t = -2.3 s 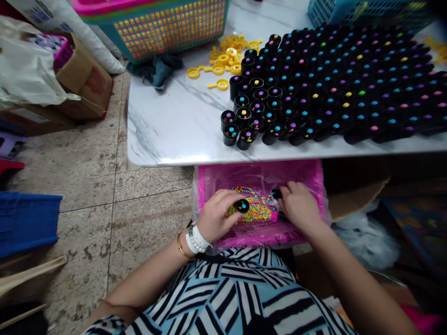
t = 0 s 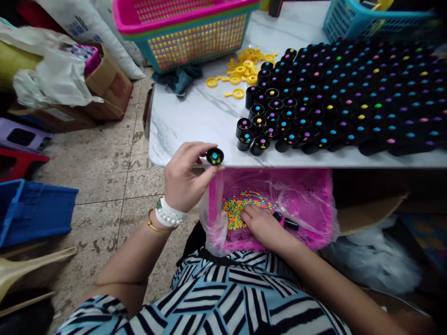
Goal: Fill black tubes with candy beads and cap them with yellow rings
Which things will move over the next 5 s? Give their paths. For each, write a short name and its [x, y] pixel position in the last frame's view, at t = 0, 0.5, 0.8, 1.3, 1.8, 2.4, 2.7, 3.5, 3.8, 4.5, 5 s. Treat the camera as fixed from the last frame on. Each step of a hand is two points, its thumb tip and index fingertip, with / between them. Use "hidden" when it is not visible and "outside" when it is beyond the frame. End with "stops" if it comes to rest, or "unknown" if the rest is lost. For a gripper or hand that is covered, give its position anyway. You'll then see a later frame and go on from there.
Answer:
black tube with blue center: [215, 156] [229, 129] stops
black tube with purple center: [273, 210] [256, 213] [252, 219] [261, 218] [261, 222] [254, 219] [251, 218] [218, 175] [206, 139] [215, 131] [215, 131]
black tube with blue center: [278, 217] [278, 217] [278, 217] [278, 217] [278, 217] [278, 217] [278, 217] [253, 221] [242, 223] [264, 210] [252, 219]
left hand: [219, 166]/[218, 149] [230, 144]/[225, 124] [256, 225]/[256, 206] [248, 220]/[246, 199] [262, 232]/[264, 210] [245, 209]/[245, 210] [248, 222]/[256, 218] [224, 184]/[222, 167] [209, 150]/[207, 139] [232, 201]/[232, 188] [258, 231]/[260, 210]
right hand: [247, 221]/[242, 219] [257, 221]/[256, 208] [253, 226]/[252, 214] [268, 221]/[258, 211] [264, 227]/[260, 217] [291, 228]/[285, 218] [295, 226]/[292, 212] [253, 220]/[248, 218] [243, 231]/[237, 219] [268, 213]/[259, 208] [256, 226]/[255, 216]

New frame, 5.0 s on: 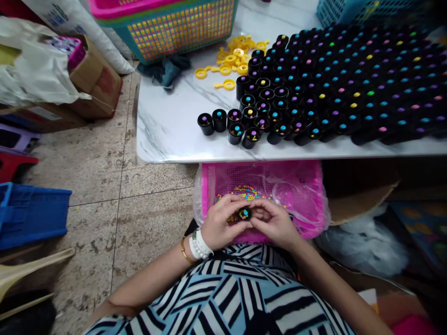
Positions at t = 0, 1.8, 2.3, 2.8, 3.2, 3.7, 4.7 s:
black tube with blue center: [219, 120] [219, 120] [230, 116] [233, 114] [236, 113] [239, 111] [239, 111]
black tube with purple center: [205, 124] [205, 124] [216, 116] [217, 108] [221, 103] [225, 103] [225, 103]
black tube with blue center: [244, 213] [188, 126] [202, 114] [222, 94] [228, 88] stops
black tube with blue center: hidden [284, 207] [283, 207] [281, 206] [280, 206] [274, 209] [260, 217]
left hand: [251, 225]/[253, 204] [189, 135]/[188, 113] [209, 134]/[207, 109] [222, 120]/[223, 87] [215, 115]/[221, 92] [232, 218]/[237, 211] [245, 228]/[249, 211]
right hand: [250, 220]/[249, 211] [287, 211]/[279, 203] unknown

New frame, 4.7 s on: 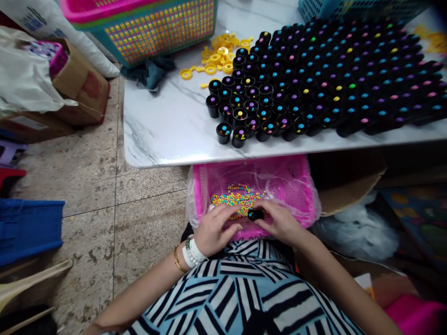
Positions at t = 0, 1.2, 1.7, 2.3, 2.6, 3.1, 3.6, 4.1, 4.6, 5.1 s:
black tube with blue center: [255, 214] [227, 202] [228, 211] [243, 213] [248, 213] [257, 201] [249, 210] [229, 219] [238, 217] [231, 206]
left hand: [239, 226]/[242, 209] [229, 210]/[232, 193] [232, 217]/[232, 204] [243, 221]/[247, 208] [247, 218]/[249, 208] [250, 213]/[257, 198] [248, 218]/[248, 195] [223, 225]/[223, 225] [229, 230]/[231, 213] [223, 219]/[217, 203]
right hand: [259, 219]/[253, 209] [260, 207]/[255, 204] [250, 206]/[247, 208] [239, 220]/[241, 211] [257, 220]/[253, 214] [269, 205]/[263, 202] [254, 218]/[246, 204] [234, 220]/[225, 218] [241, 222]/[233, 212] [238, 208]/[227, 204]

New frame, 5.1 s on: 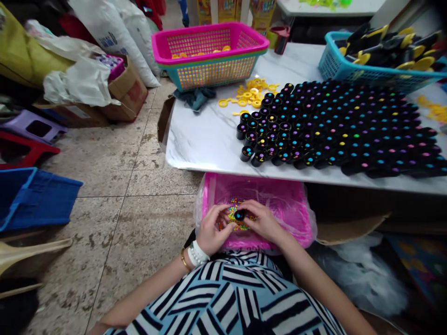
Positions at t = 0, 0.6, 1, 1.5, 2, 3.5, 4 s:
black tube with blue center: [240, 215] [244, 226] [238, 225] [248, 219] [252, 221] [241, 217] [242, 221]
left hand: [233, 225]/[230, 209] [232, 227]/[230, 213] [241, 232]/[242, 214] [236, 228]/[238, 213] [240, 232]/[241, 215] [238, 219]/[245, 210] [238, 221]/[245, 212]
right hand: [246, 219]/[237, 212] [247, 232]/[243, 222] [244, 229]/[240, 219] [254, 223]/[246, 217] [254, 227]/[253, 218] [250, 215]/[243, 210] [245, 222]/[241, 213]

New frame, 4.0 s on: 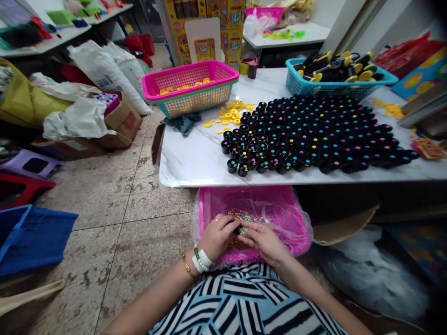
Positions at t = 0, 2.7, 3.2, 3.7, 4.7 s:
pink plastic-lined basket of candy beads: [252, 223] [252, 223] [249, 221] [261, 230] [268, 228]
black tube with purple center: hidden hidden hidden [267, 215] [242, 230]
black tube: hidden hidden [269, 198] [270, 215] [270, 215]
left hand: [235, 230]/[241, 221] [204, 166]/[203, 161] [230, 242]/[222, 242] [209, 229]/[211, 219] [217, 239]/[220, 222]
right hand: [241, 230]/[237, 223] [309, 191]/[310, 192] [269, 214]/[260, 197] [312, 232]/[316, 216] [246, 236]/[240, 221]

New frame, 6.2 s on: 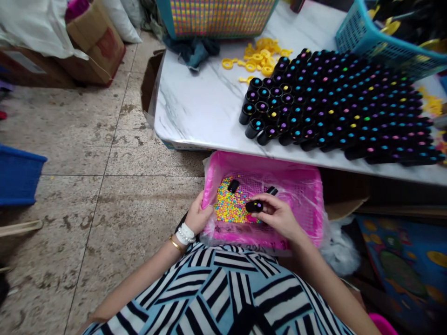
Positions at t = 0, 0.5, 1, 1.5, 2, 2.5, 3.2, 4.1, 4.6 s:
pink plastic-lined basket of candy beads: [264, 201] [263, 211] [262, 207] [267, 203] [263, 203] [256, 207] [263, 203] [267, 201] [257, 208]
black tube with purple center: [254, 206] [285, 167] hidden hidden hidden hidden hidden hidden hidden
black tube with purple center: [233, 186] [233, 186] [233, 186] [238, 195] [244, 207] [350, 160] hidden hidden hidden
black tube with blue center: [265, 215] [265, 215] [265, 215] [265, 215] [265, 215] [265, 215] [263, 215] [244, 220] [336, 169]
right hand: [253, 212]/[251, 200] [284, 172]/[290, 161] [269, 172]/[273, 181] [235, 198]/[228, 192] [248, 211]/[242, 201] [338, 166]/[356, 163] [258, 216]/[259, 206] [247, 222]/[239, 215] [332, 175]/[342, 167]

